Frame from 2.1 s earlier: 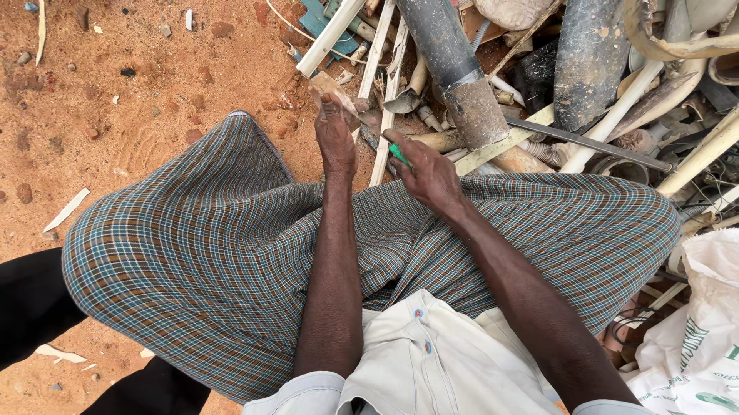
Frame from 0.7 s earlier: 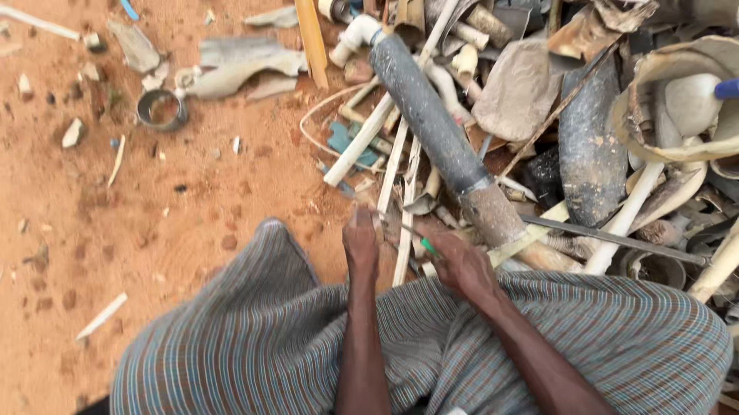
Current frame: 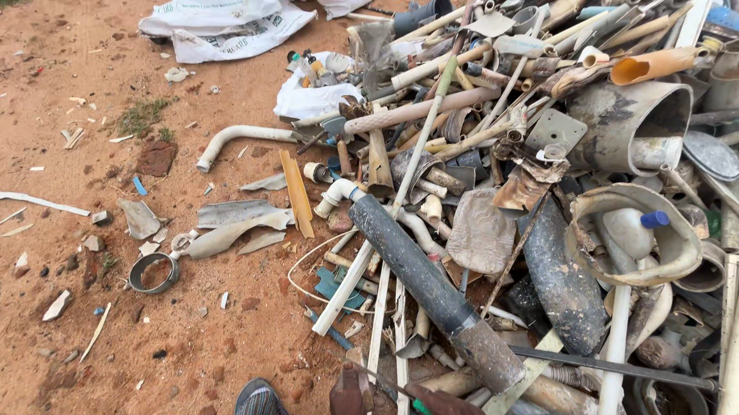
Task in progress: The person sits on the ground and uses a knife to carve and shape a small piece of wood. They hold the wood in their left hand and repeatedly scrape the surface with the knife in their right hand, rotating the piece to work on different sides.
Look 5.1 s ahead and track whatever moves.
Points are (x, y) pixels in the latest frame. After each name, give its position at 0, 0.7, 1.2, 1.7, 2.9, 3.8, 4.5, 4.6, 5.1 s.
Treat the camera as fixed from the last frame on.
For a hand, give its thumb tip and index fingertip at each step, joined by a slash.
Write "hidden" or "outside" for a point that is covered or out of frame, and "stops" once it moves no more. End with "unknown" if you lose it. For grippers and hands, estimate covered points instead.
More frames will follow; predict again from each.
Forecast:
green-handled knife: (406, 395) (404, 399) (401, 403) (403, 399) (406, 400) (413, 402) (423, 389) (423, 394) (420, 401)
small curved pinkish-tan piece: (357, 369) (355, 373) (352, 377) (358, 370) (357, 362) (370, 369) (378, 371) (378, 375) (378, 378)
left hand: (347, 357)/(366, 361) (344, 356)/(362, 365) (344, 368)/(362, 380) (349, 362)/(366, 370) (342, 368)/(355, 376) (350, 373)/(371, 382) (365, 376)/(371, 399) stops
right hand: (429, 408)/(413, 377) outside/(414, 394) outside/(410, 391) outside/(408, 387) outside/(412, 391) outside/(419, 394) outside/(429, 384) outside/(427, 388) outside/(425, 390)

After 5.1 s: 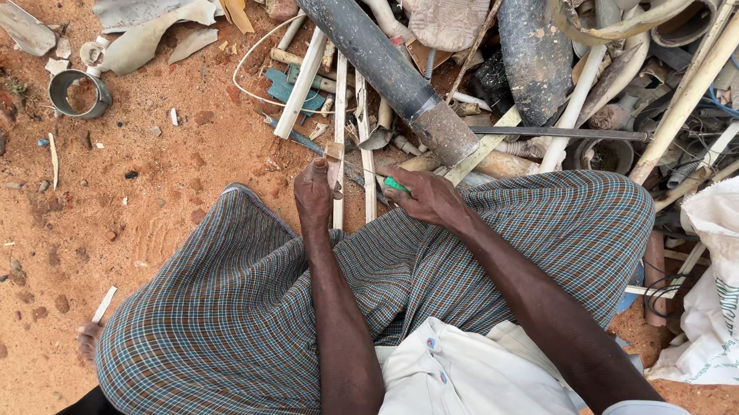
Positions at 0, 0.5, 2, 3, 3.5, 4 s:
green-handled knife: (374, 174) (387, 159) (377, 165) (370, 170) (375, 166) (365, 172)
small curved pinkish-tan piece: (334, 160) (335, 151) (336, 158) (328, 148) (333, 143) (317, 146)
left hand: (319, 159)/(332, 178) (320, 158)/(332, 176) (339, 157)/(340, 162) (338, 159)/(330, 142) (343, 158)/(325, 139) (328, 160)/(314, 139)
right hand: (385, 191)/(379, 165) (396, 178)/(395, 155) (392, 183)/(386, 158) (385, 188)/(378, 159) (390, 187)/(381, 158) (380, 188)/(373, 157)

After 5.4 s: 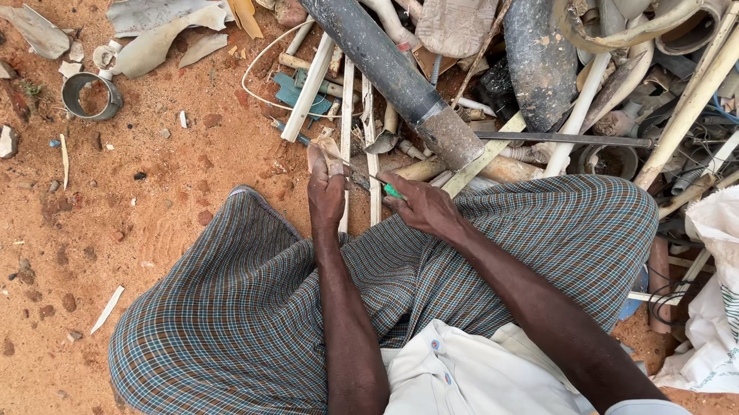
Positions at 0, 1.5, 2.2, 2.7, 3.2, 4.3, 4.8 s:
green-handled knife: (375, 180) (381, 176) (374, 187) (428, 180) (378, 181) (373, 182) (383, 174)
small curved pinkish-tan piece: (327, 157) (330, 154) (320, 155) (378, 150) (317, 158) (320, 152) (326, 153)
left hand: (341, 179)/(335, 156) (342, 175)/(340, 167) (339, 170)/(334, 156) (393, 157)/(386, 147) (335, 165)/(318, 152) (337, 165)/(309, 138) (338, 174)/(313, 146)
right hand: (393, 196)/(383, 168) (393, 201)/(387, 174) (393, 204)/(386, 176) (437, 205)/(440, 177) (394, 199)/(389, 174) (390, 200)/(385, 173) (396, 196)/(391, 171)

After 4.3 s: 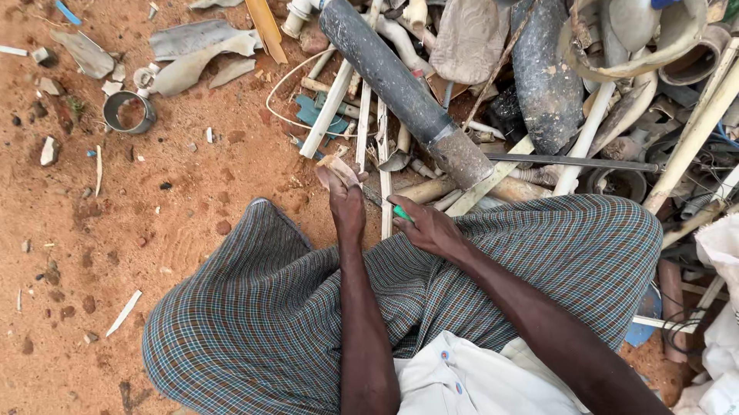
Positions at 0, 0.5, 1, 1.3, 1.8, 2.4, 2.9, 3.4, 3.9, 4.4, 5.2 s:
green-handled knife: (386, 201) (394, 193) (392, 204) (390, 206) (392, 204) (389, 209) (391, 206) (397, 197) (393, 206) (395, 201) (401, 192)
small curved pinkish-tan piece: (337, 172) (342, 173) (344, 182) (341, 182) (345, 181) (339, 177) (343, 182) (350, 190) (349, 187) (353, 189) (356, 187)
left hand: (352, 184)/(328, 159) (353, 192)/(331, 167) (351, 197)/(346, 182) (349, 193)/(339, 173) (352, 193)/(341, 174) (349, 197)/(345, 178) (337, 184)/(349, 191) (336, 184)/(351, 197) (328, 186)/(351, 198) (337, 184)/(355, 199) (351, 186)/(359, 182)
right hand: (401, 218)/(396, 193) (406, 214)/(402, 191) (411, 220)/(403, 196) (410, 222)/(399, 198) (409, 218)/(402, 195) (403, 227)/(397, 203) (404, 225)/(398, 201) (420, 211)/(404, 190) (409, 227)/(403, 205) (414, 215)/(404, 194) (416, 212)/(410, 187)

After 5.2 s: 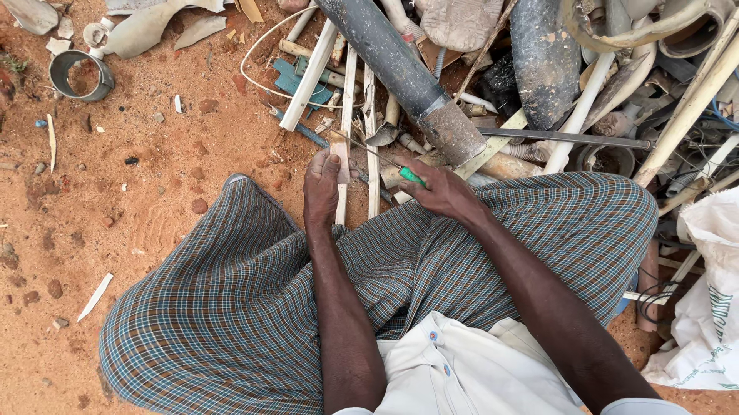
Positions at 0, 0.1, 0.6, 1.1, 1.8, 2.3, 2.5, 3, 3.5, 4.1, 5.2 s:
green-handled knife: (389, 163) (393, 162) (390, 170) (387, 175) (386, 166) (382, 179) (383, 179) (387, 170) (385, 163) (388, 158) (383, 143)
small curved pinkish-tan piece: (339, 157) (345, 165) (343, 150) (334, 148) (337, 154) (334, 151) (337, 153) (340, 156) (343, 172) (350, 162) (376, 167)
left hand: (334, 155)/(343, 151) (341, 158)/(348, 151) (345, 164)/(350, 152) (335, 157)/(328, 148) (325, 155)/(342, 166) (317, 154)/(337, 167) (318, 157)/(340, 167) (324, 156)/(343, 172) (316, 160)/(337, 163) (365, 173)/(342, 153) (364, 179)/(369, 154)
right hand: (404, 186)/(398, 158) (407, 183)/(399, 156) (404, 191)/(395, 163) (400, 196)/(394, 167) (404, 182)/(392, 161) (397, 199)/(388, 172) (400, 198)/(390, 172) (406, 186)/(394, 166) (401, 186)/(400, 158) (400, 184)/(402, 162) (393, 173)/(392, 144)

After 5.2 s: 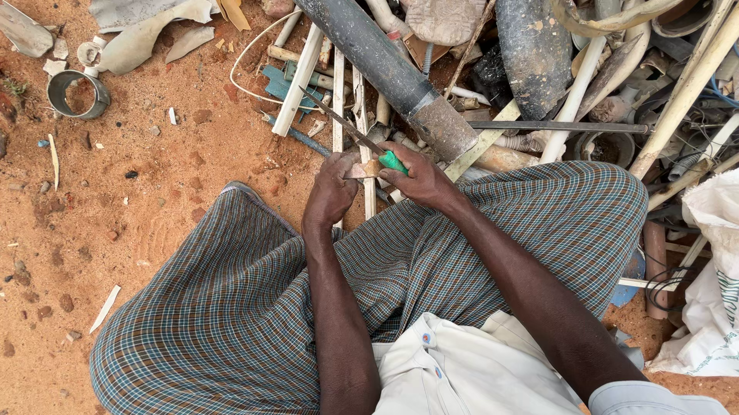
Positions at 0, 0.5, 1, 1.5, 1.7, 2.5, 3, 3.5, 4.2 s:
green-handled knife: (369, 145) (375, 132) (368, 155) (362, 170) (362, 171) (364, 172) (362, 174) (362, 173) (365, 161)
small curved pinkish-tan piece: (365, 169) (366, 151) (346, 153) (336, 154) (336, 154) (343, 157) stops
left hand: (354, 182)/(358, 156) (354, 158)/(367, 168) (327, 157)/(340, 154) (315, 166)/(323, 156) (319, 162)/(339, 157) (321, 164)/(344, 166) (315, 162)/(340, 164) (323, 160)/(341, 169) (303, 158)/(328, 156)
right hand: (381, 174)/(379, 146) (385, 164)/(387, 133) (380, 179)/(375, 149) (377, 190)/(370, 163) (381, 191)/(368, 163) (378, 191)/(369, 165) (371, 195)/(362, 168) (374, 193)/(367, 168) (373, 183)/(371, 153)

